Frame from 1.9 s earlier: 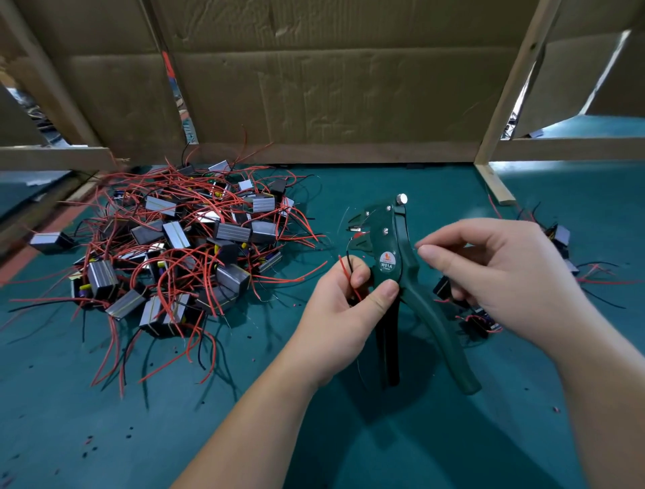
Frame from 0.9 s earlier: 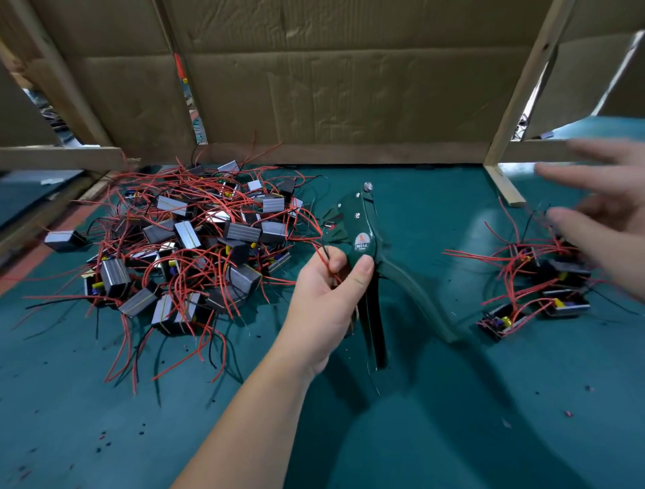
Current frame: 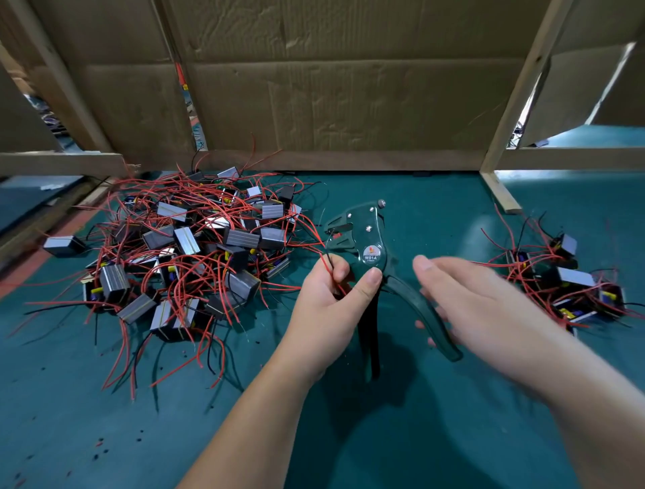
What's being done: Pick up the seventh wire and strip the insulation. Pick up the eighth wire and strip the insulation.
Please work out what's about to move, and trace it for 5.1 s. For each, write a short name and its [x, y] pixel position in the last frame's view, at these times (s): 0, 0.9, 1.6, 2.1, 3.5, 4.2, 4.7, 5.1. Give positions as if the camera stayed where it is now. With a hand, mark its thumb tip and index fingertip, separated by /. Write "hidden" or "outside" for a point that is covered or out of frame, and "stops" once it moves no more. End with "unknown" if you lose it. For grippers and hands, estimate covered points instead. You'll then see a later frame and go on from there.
green wire stripper: [373, 257] [432, 265] [402, 290] [405, 290] [407, 284] [409, 289] [414, 284] [432, 267]
small metal module with wires: hidden [337, 310] hidden hidden hidden hidden hidden [330, 283]
left hand: [382, 273]/[350, 281] [330, 252]/[344, 268] [325, 239]/[335, 247] [324, 243]/[326, 251] [332, 250]/[341, 242] [329, 265]/[339, 262] [342, 276]/[348, 253] [318, 245]/[335, 223]
right hand: [411, 257]/[399, 285] [416, 336]/[389, 307] [413, 304]/[344, 331] [415, 316]/[363, 341] [431, 293]/[363, 334] [427, 319]/[376, 344] [414, 296]/[404, 343] [436, 321]/[376, 303]

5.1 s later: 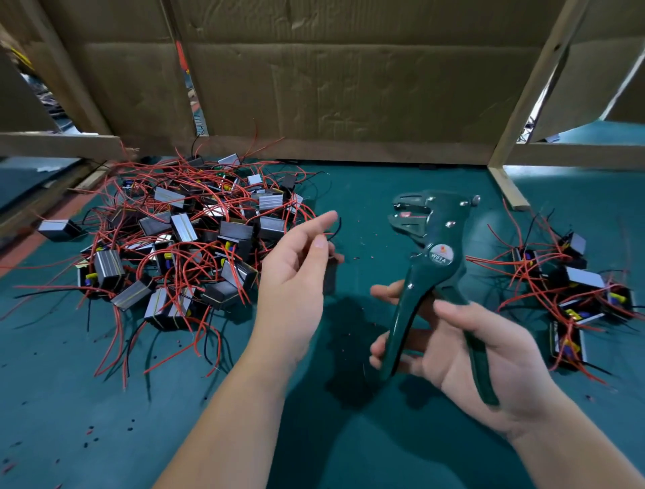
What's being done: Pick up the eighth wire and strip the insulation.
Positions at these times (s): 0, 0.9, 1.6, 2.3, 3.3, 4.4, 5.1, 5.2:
green wire stripper: [437, 262] [547, 228] [475, 247] [465, 254] [468, 248] [499, 241] [480, 244] [457, 255]
small metal module with wires: [330, 276] hidden [510, 262] stops
small metal module with wires: [236, 233] [236, 233] [237, 232] [239, 232] [403, 271] [426, 248] [418, 247] [400, 254]
left hand: [319, 236]/[337, 214] [362, 263]/[360, 223] [259, 219]/[264, 202] [222, 221]/[222, 239] [376, 269]/[382, 262] [388, 274]/[408, 245] [380, 244]/[397, 249] [357, 239]/[372, 248]
right hand: [441, 319]/[377, 298] [516, 248]/[499, 242] [487, 254]/[415, 245] [480, 256]/[403, 261] [471, 270]/[390, 249] [526, 255]/[420, 229] [481, 271]/[405, 231] [445, 283]/[387, 240]

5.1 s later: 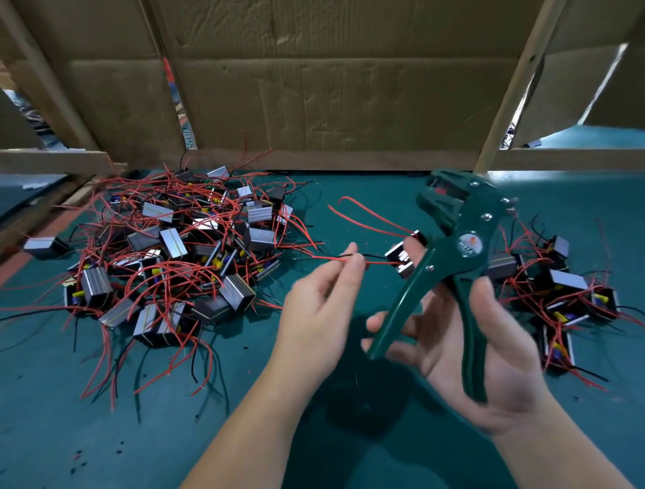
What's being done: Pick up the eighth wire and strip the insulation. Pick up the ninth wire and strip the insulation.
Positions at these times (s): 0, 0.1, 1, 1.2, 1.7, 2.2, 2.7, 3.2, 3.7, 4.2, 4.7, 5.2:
green wire stripper: [464, 252] [442, 263] [401, 286] [388, 294] [397, 294] [398, 293] [405, 286] [397, 292] [392, 297] [393, 295] [399, 295] [416, 278]
small metal module with wires: [405, 256] [388, 263] [308, 307] [311, 310] [307, 313] [312, 311] hidden hidden hidden hidden hidden [321, 312]
left hand: [368, 254]/[385, 258] [345, 250]/[361, 258] [319, 245]/[324, 245] [323, 247]/[339, 249] [327, 249]/[332, 254] [327, 247]/[330, 251] [308, 241]/[326, 265] [327, 254]/[338, 271] [311, 253]/[324, 267] [310, 250]/[324, 269] [312, 253]/[327, 269] [305, 246]/[335, 261]
right hand: [464, 280]/[392, 241] [430, 292]/[375, 250] [410, 350]/[350, 318] [389, 357]/[346, 337] [392, 348]/[342, 325] [398, 345]/[352, 332] [398, 302]/[380, 334] [407, 329]/[356, 336] [401, 336]/[356, 345] [411, 340]/[355, 343] [394, 328]/[373, 346] [428, 289]/[366, 295]

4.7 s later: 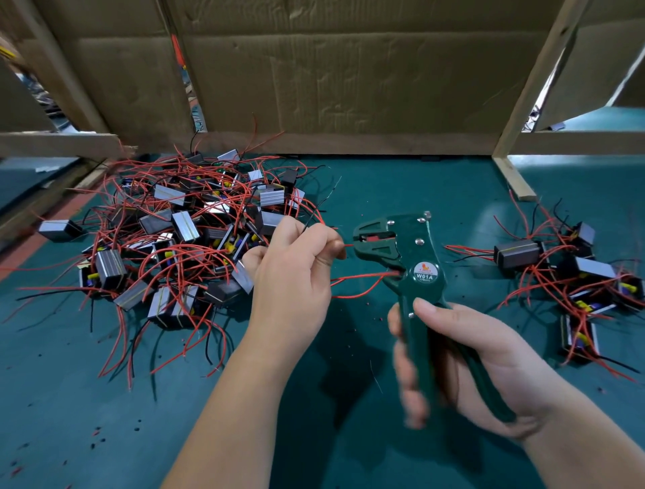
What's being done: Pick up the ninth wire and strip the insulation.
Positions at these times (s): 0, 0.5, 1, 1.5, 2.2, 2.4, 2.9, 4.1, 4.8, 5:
green wire stripper: [422, 278] [440, 262] [434, 259] [489, 238] [528, 236] [523, 235] [494, 239] [431, 277] stops
small metal module with wires: hidden [339, 296] [333, 288] [433, 249] [470, 244] stops
small metal module with wires: [243, 276] [243, 276] [243, 276] [243, 276] [271, 234] [279, 222] [352, 272] hidden hidden hidden
left hand: [328, 236]/[343, 252] [321, 229]/[353, 244] [290, 231]/[288, 235] [332, 255]/[307, 221] [260, 276]/[269, 236] [274, 234]/[273, 194] [349, 228]/[368, 239] [326, 227]/[328, 228] [319, 223]/[323, 228] [321, 222]/[322, 226]
right hand: [418, 312]/[392, 331] [454, 273]/[386, 279] [446, 279]/[364, 276] [467, 266]/[411, 244] [489, 260]/[465, 215] [481, 267]/[460, 216] [481, 278]/[416, 230] [434, 331]/[381, 322] [437, 321]/[386, 320] [437, 316]/[385, 322]

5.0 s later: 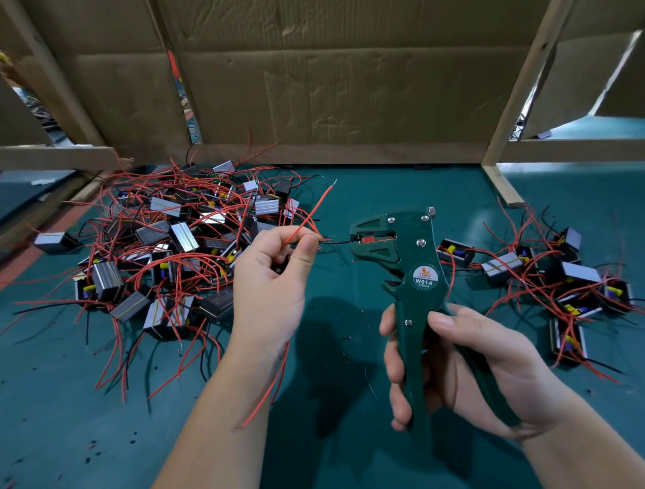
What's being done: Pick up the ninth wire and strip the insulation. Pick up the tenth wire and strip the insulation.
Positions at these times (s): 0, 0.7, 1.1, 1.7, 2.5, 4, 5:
green wire stripper: [422, 283] [423, 284] [454, 262] [425, 278] [426, 282] [409, 282] [486, 248]
left hand: [314, 232]/[315, 236] [313, 234]/[317, 237] [320, 233]/[351, 244] [336, 244]/[342, 245] [323, 243]/[325, 241] [350, 243]/[359, 266] [255, 266]/[248, 251]
right hand: [426, 322]/[377, 329] [417, 304]/[384, 335] [460, 270]/[402, 282] [445, 304]/[374, 320] [441, 319]/[383, 330] [425, 312]/[341, 305] [464, 288]/[423, 244]

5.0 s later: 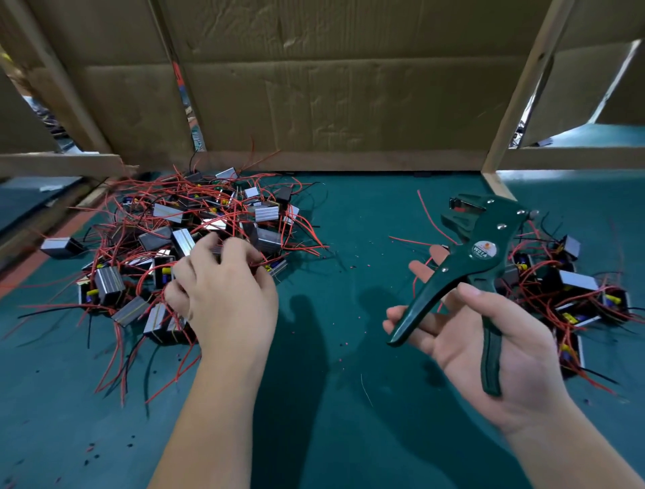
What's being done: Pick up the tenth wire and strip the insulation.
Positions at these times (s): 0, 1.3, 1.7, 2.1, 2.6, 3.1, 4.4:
green wire stripper: [479, 256] [406, 286] [401, 288] [394, 298] [400, 299] stops
small metal module with wires: hidden [362, 314] [332, 311] hidden hidden hidden hidden
left hand: [254, 272]/[247, 257] [350, 260]/[349, 257] [336, 245]/[343, 253] [319, 245]/[325, 252] [328, 252]/[326, 230] [330, 264]/[320, 232] [327, 251]/[333, 267]
right hand: [456, 296]/[418, 252] [394, 351]/[349, 297] [400, 349]/[347, 308] [396, 350]/[338, 331] [405, 343]/[353, 339] [400, 348]/[365, 348] [408, 343]/[356, 341]

